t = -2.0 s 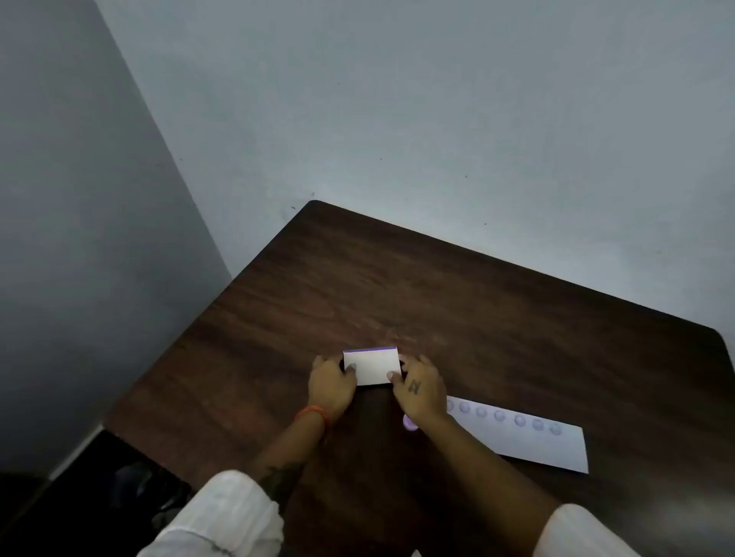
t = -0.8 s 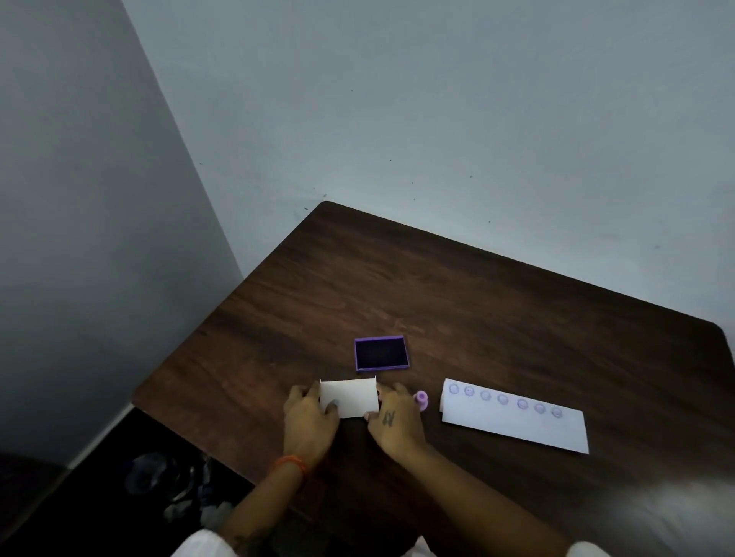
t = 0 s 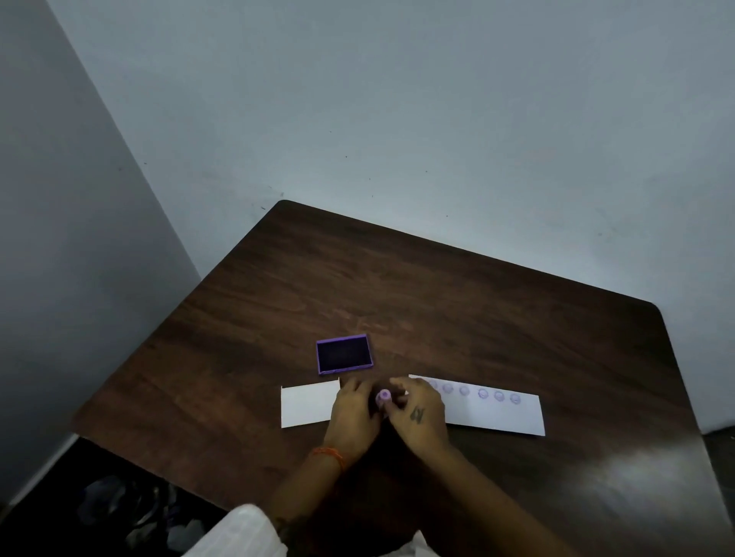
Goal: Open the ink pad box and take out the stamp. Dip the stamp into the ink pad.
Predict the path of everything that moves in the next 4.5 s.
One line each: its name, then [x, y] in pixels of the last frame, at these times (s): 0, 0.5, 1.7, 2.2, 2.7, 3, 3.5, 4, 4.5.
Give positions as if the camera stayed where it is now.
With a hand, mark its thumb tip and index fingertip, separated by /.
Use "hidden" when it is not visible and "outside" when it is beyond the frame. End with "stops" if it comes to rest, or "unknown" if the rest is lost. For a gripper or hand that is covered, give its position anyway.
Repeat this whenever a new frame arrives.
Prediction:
small purple stamp: [385, 395] [393, 383] [399, 382] [415, 367] [413, 361] [391, 350] [328, 356] [326, 360] [325, 349]
round purple stamp cap: [382, 401] [382, 389] [388, 383] [388, 398] [386, 411] stops
left hand: [384, 395]/[383, 377] [389, 392]/[388, 378] [395, 394]/[392, 375] [393, 400]/[395, 386] [372, 390]/[372, 369] [331, 370]/[317, 331] stops
right hand: [380, 387]/[389, 379] [384, 385]/[384, 382] [394, 380]/[392, 371] [419, 377]/[412, 365] [417, 370]/[412, 354] [392, 359]/[388, 344] [335, 352]/[326, 348] [334, 358]/[321, 345] [328, 361]/[323, 341]

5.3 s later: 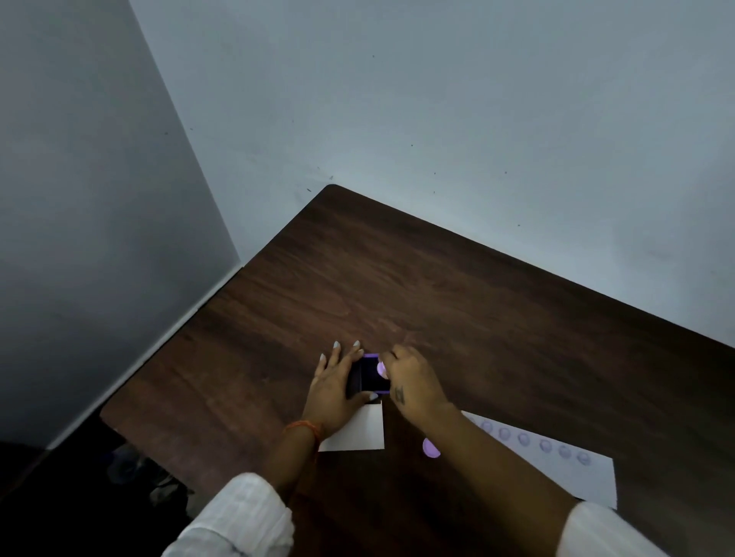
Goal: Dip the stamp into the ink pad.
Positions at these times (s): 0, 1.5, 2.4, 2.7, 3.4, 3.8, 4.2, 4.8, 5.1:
small purple stamp: [382, 369] [389, 372] [407, 363] [405, 366] [403, 378] [405, 376] [401, 363] [406, 359] [446, 362]
right hand: [386, 377]/[381, 358] [393, 364]/[391, 371] [410, 358]/[408, 358] [408, 361]/[405, 352] [403, 369]/[398, 364] [405, 367]/[402, 372] [404, 356]/[402, 354] [407, 356]/[406, 368] [445, 369]/[436, 356]

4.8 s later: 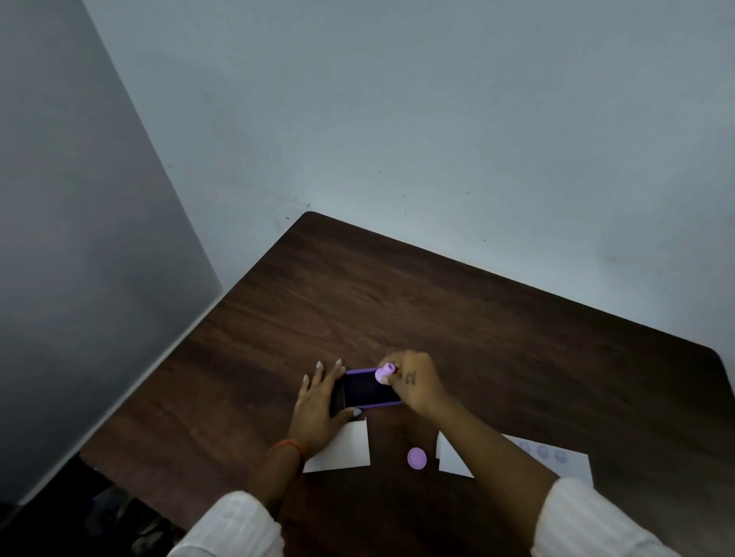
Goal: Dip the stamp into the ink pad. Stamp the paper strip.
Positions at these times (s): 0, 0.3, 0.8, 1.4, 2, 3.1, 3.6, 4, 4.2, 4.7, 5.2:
small purple stamp: [386, 373] [423, 372] [517, 415] [644, 468] [597, 456] [567, 453] [566, 454] [568, 454] [587, 444] [600, 480] [557, 503]
left hand: [358, 403]/[341, 360] [357, 402]/[343, 356] [376, 398]/[359, 354] [512, 470]/[515, 421] [540, 469]/[548, 431] [538, 467]/[544, 427] [538, 467]/[546, 426] [539, 468]/[545, 427] [541, 469]/[547, 425] [487, 461]/[482, 406] [429, 469]/[423, 433]
right hand: [387, 370]/[387, 382] [422, 379]/[413, 367] [519, 423]/[503, 410] [644, 479]/[634, 462] [597, 451]/[586, 445] [573, 460]/[562, 433] [575, 465]/[560, 435] [575, 463]/[561, 437] [587, 442]/[578, 436] [595, 485]/[596, 477] [557, 512]/[553, 500]

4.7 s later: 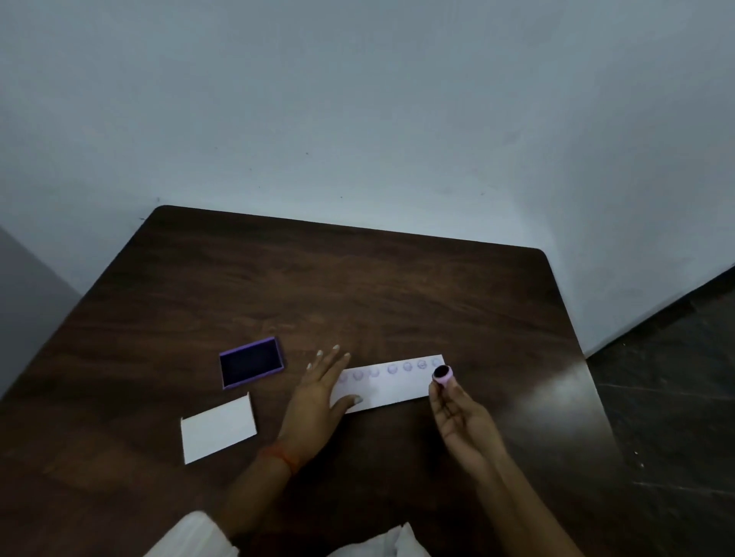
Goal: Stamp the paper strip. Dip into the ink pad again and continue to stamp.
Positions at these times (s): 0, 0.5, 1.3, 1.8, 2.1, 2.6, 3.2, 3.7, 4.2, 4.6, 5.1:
small purple stamp: [443, 374] [416, 406] [397, 402] [355, 382] [302, 353] [249, 363] [245, 364] [278, 352] [315, 339] [450, 366] [459, 359]
left hand: [359, 392]/[349, 347] [314, 419]/[306, 389] [307, 419]/[305, 397] [309, 421]/[305, 392] [258, 396]/[247, 366] [247, 381]/[219, 347] [244, 382]/[222, 352] [245, 383]/[222, 351] [241, 384]/[215, 349] [362, 394]/[353, 357] [402, 382]/[399, 354]
right hand: [442, 380]/[438, 374] [417, 413]/[412, 405] [399, 411]/[391, 402] [358, 390]/[352, 383] [304, 359]/[295, 348] [251, 360]/[246, 348] [253, 362]/[245, 350] [252, 365]/[246, 346] [310, 346]/[307, 336] [451, 369]/[441, 365] [460, 362]/[458, 351]

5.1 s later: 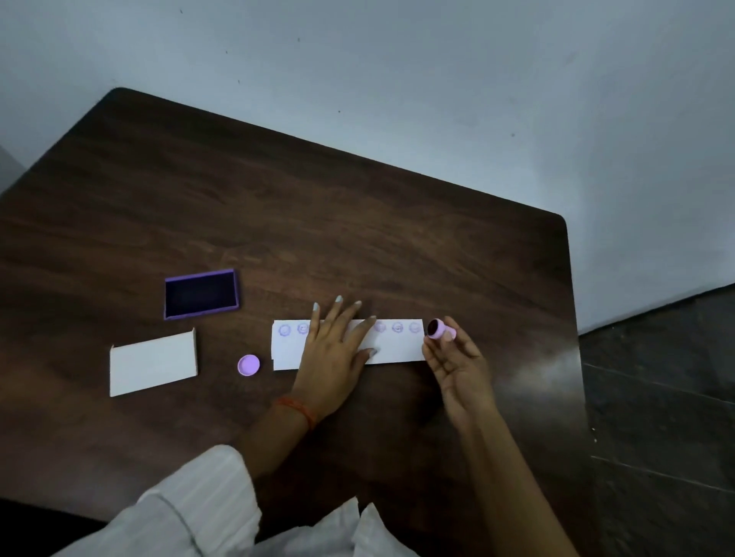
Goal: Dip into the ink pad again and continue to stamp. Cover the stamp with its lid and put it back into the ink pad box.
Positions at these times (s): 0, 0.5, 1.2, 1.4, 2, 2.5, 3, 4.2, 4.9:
small purple stamp: [440, 330] [427, 322] [416, 324] [414, 325] [410, 326] [409, 327] [461, 330] [363, 358] [226, 349]
round purple stamp cap: [248, 365] [248, 365] [248, 365] [248, 365] [248, 365] [248, 365] [248, 365] [243, 359] [217, 350]
left hand: [371, 344]/[373, 313] [369, 345]/[375, 310] [368, 347]/[375, 312] [369, 347]/[374, 311] [369, 348]/[375, 310] [368, 349]/[375, 312] [368, 345]/[374, 309] [258, 364]/[249, 342] [227, 366]/[222, 323]
right hand: [440, 333]/[441, 320] [424, 325]/[432, 314] [418, 322]/[416, 316] [416, 324]/[416, 316] [417, 333]/[414, 311] [417, 332]/[414, 313] [460, 334]/[456, 326] [364, 361]/[358, 353] [224, 346]/[215, 336]

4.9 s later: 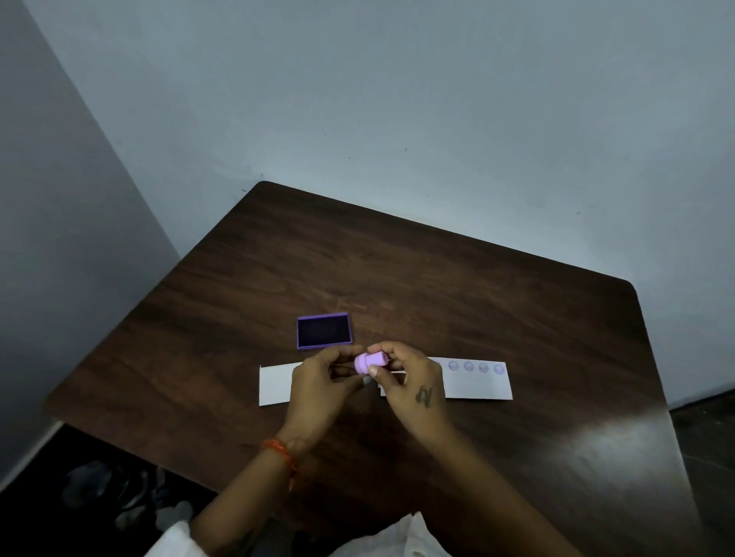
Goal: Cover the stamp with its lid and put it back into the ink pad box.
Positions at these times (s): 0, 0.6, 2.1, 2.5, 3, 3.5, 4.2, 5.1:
white ink pad lid: [278, 384] [278, 384] [278, 384] [278, 384] [278, 384] [290, 376] [324, 331] [327, 334]
small purple stamp: [376, 361] [376, 349] [367, 354] [357, 364] [358, 364] [358, 363] hidden hidden
left hand: [367, 378]/[363, 345] [364, 364]/[364, 343] [357, 376]/[347, 347] [331, 381]/[317, 351] [277, 373]/[241, 349] [272, 389]/[255, 369] [310, 342]/[291, 325] [304, 335]/[296, 328]
right hand: [368, 360]/[363, 352] [365, 348]/[364, 343] [352, 363]/[355, 354] [354, 369]/[352, 361] [306, 371]/[320, 337] [304, 383]/[315, 350] [339, 333]/[347, 313] [340, 332]/[353, 312]

